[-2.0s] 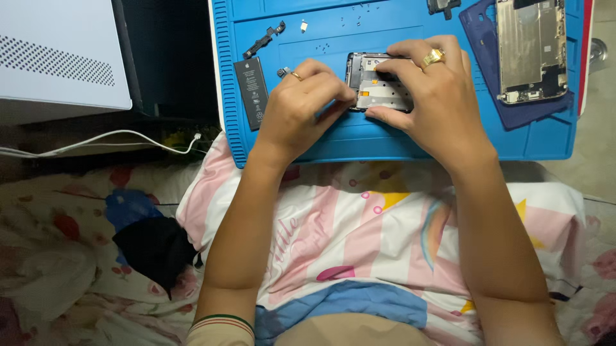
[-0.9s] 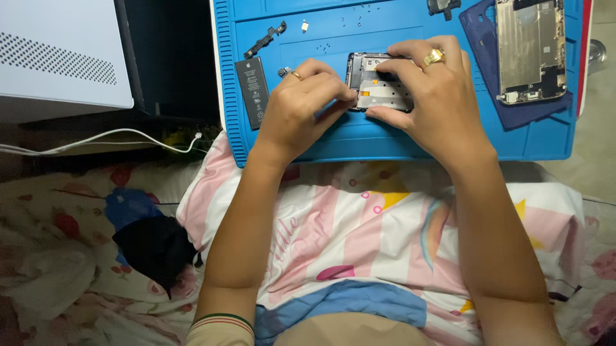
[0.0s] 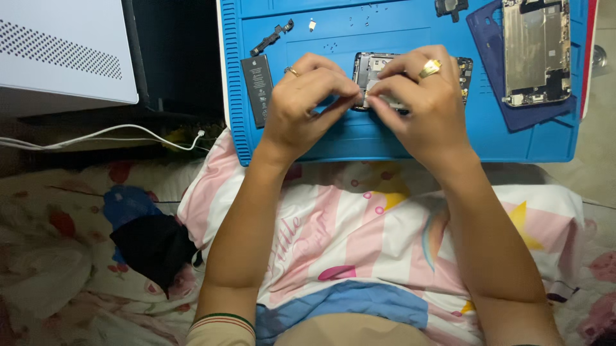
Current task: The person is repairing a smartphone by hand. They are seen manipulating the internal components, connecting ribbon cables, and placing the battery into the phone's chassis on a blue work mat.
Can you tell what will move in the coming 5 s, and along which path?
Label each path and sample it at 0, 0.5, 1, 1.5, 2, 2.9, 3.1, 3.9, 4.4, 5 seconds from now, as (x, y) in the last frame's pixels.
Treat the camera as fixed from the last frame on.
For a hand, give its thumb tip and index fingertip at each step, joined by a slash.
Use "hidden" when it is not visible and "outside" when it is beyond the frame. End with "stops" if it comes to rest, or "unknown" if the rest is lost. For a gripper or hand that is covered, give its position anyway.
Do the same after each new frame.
black phone frame with circuit board: (412, 82) (412, 82) (412, 82) (415, 84) (412, 90) (407, 89) (408, 87) (419, 60) (398, 58) (369, 44)
silver phone back housing: (536, 51) (536, 51) (536, 51) (536, 51) (536, 51) (536, 51) (536, 51) (536, 51) (536, 51) (537, 39)
black plastic speaker cover: (363, 77) (363, 77) (363, 77) (362, 80) (359, 80) (284, 15) stops
left hand: (359, 92)/(354, 92) (331, 66)/(322, 73) (319, 86)/(317, 85) (353, 82)/(338, 69) (366, 84)/(354, 67) (259, 20)/(261, 19) (304, 24)/(284, 13) (383, 96)/(371, 51) (370, 91)/(367, 47) (341, 72)/(339, 32)
right hand: (366, 89)/(375, 95) (366, 17)/(373, 17) (406, 35)/(411, 36) (394, 113)/(404, 58) (391, 121)/(403, 60) (387, 119)/(402, 52) (386, 119)/(400, 53) (444, 62)/(437, 16) (418, 78)/(439, 24) (498, 51)/outside

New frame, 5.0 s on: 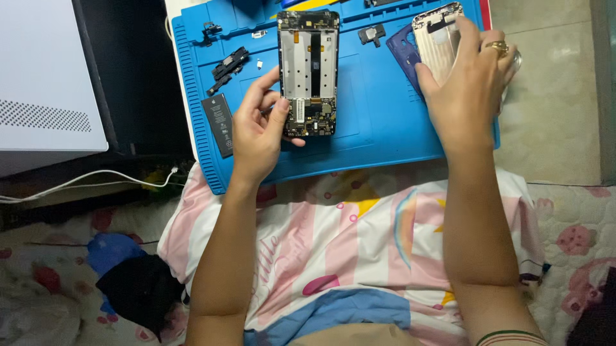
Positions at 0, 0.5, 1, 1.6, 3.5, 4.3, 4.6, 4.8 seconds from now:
black phone frame with circuit board: (309, 74) (354, 91) (435, 66) (431, 69) stops
silver phone back housing: (445, 53) (486, 33) (505, 26) (355, 87) (321, 114) stops
narrow logic board: (383, 2) (383, 2) (383, 2) (383, 2) outside (276, 85) (287, 90) (299, 97)
left hand: (285, 101)/(279, 68) (331, 113)/(325, 77) (432, 87)/(430, 59) (267, 84)/(277, 74) (231, 82)/(235, 75) (268, 90)/(266, 82) (277, 93)/(275, 88) (287, 100)/(287, 96)
right hand: (421, 66)/(464, 19) (452, 48)/(500, 3) (477, 47)/outside (358, 120)/(357, 63) (403, 14)/(401, 6) (310, 129)/(305, 121) (294, 130)/(279, 123) (295, 132)/(283, 125)

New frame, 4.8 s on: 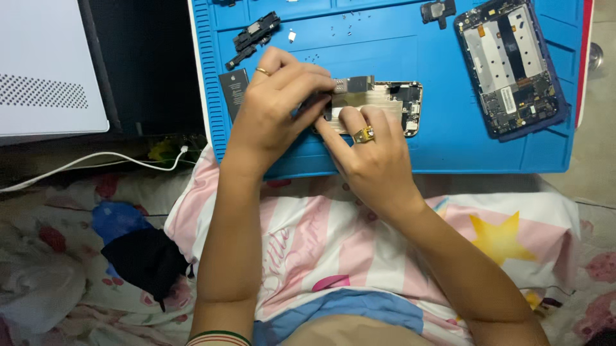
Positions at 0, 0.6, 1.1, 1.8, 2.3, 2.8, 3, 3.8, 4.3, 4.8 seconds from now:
narrow logic board: (342, 86) (359, 92) (359, 92) (358, 92) (355, 90) (358, 89) stops
left hand: (329, 89)/(330, 85) (347, 96)/(346, 96) (348, 98)/(348, 98) (342, 94)/(341, 96) (290, 97)/(283, 91) (301, 104)/(289, 108) (298, 101)/(291, 103) (294, 84)/(288, 84) (279, 87)/(279, 88) (296, 85)/(296, 80)
right hand: (333, 129)/(319, 118) (332, 137)/(333, 117) (331, 137)/(333, 115) (332, 137)/(330, 118) (351, 130)/(358, 94) (362, 131)/(363, 88) (367, 130)/(366, 87) (372, 115)/(374, 79) (372, 109)/(376, 80) (369, 104)/(375, 78)

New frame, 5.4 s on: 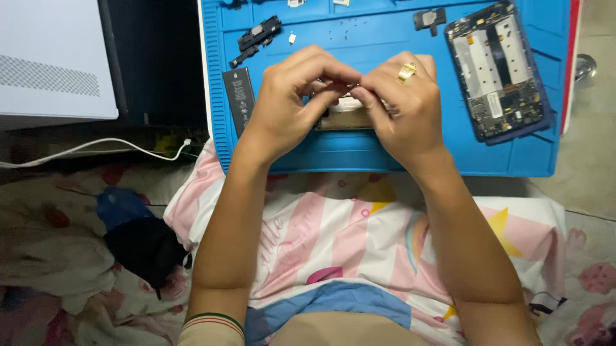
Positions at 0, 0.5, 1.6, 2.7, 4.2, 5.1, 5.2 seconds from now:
left hand: (342, 86)/(356, 78) (289, 42)/(290, 40) (313, 45)/(312, 41) (355, 76)/(353, 71) (357, 79)/(354, 76) stops
right hand: (353, 85)/(360, 92) (376, 71)/(369, 79) (382, 65)/(374, 75) (357, 83)/(369, 83) (359, 78)/(370, 85) (359, 80)/(377, 89) (359, 80)/(377, 90)

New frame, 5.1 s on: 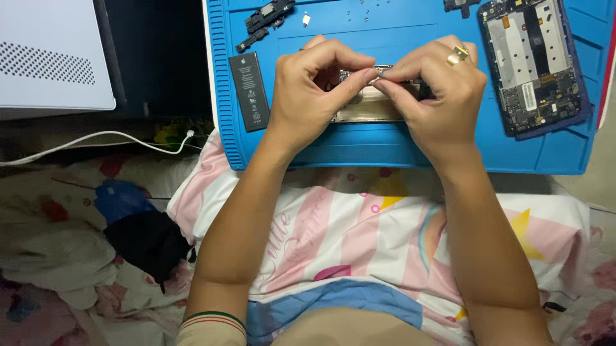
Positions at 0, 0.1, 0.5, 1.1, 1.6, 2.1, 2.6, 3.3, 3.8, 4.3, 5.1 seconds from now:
left hand: (373, 73)/(371, 68) (373, 73)/(371, 68) (374, 73)/(372, 69) (372, 62)/(373, 58) (370, 65)/(372, 66) (374, 67)/(379, 66) (385, 62)/(378, 67) (381, 68)/(387, 66) (395, 70)/(390, 68) (396, 67)/(392, 63) (394, 67)/(398, 60)
right hand: (373, 72)/(393, 82) (373, 72)/(393, 83) (374, 71)/(392, 84) (389, 86)/(398, 73) (394, 73)/(390, 74) stops

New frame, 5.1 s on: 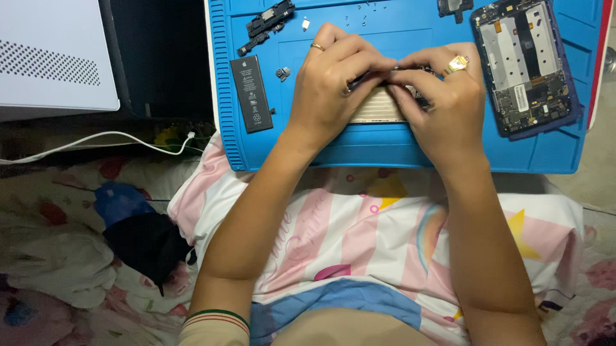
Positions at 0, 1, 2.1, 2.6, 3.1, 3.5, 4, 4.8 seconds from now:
left hand: (391, 68)/(394, 62) (378, 68)/(392, 65) (392, 68)/(389, 65) (388, 69)/(393, 62) (348, 59)/(341, 62) (370, 84)/(370, 80) (311, 36)/(308, 32) (312, 34)/(311, 29)
right hand: (392, 74)/(392, 77) (394, 72)/(391, 77) (392, 73)/(391, 76) (394, 73)/(391, 77) (371, 85)/(381, 73) (373, 78)/(376, 91) (353, 92)/(364, 72) (388, 68)/(374, 64)

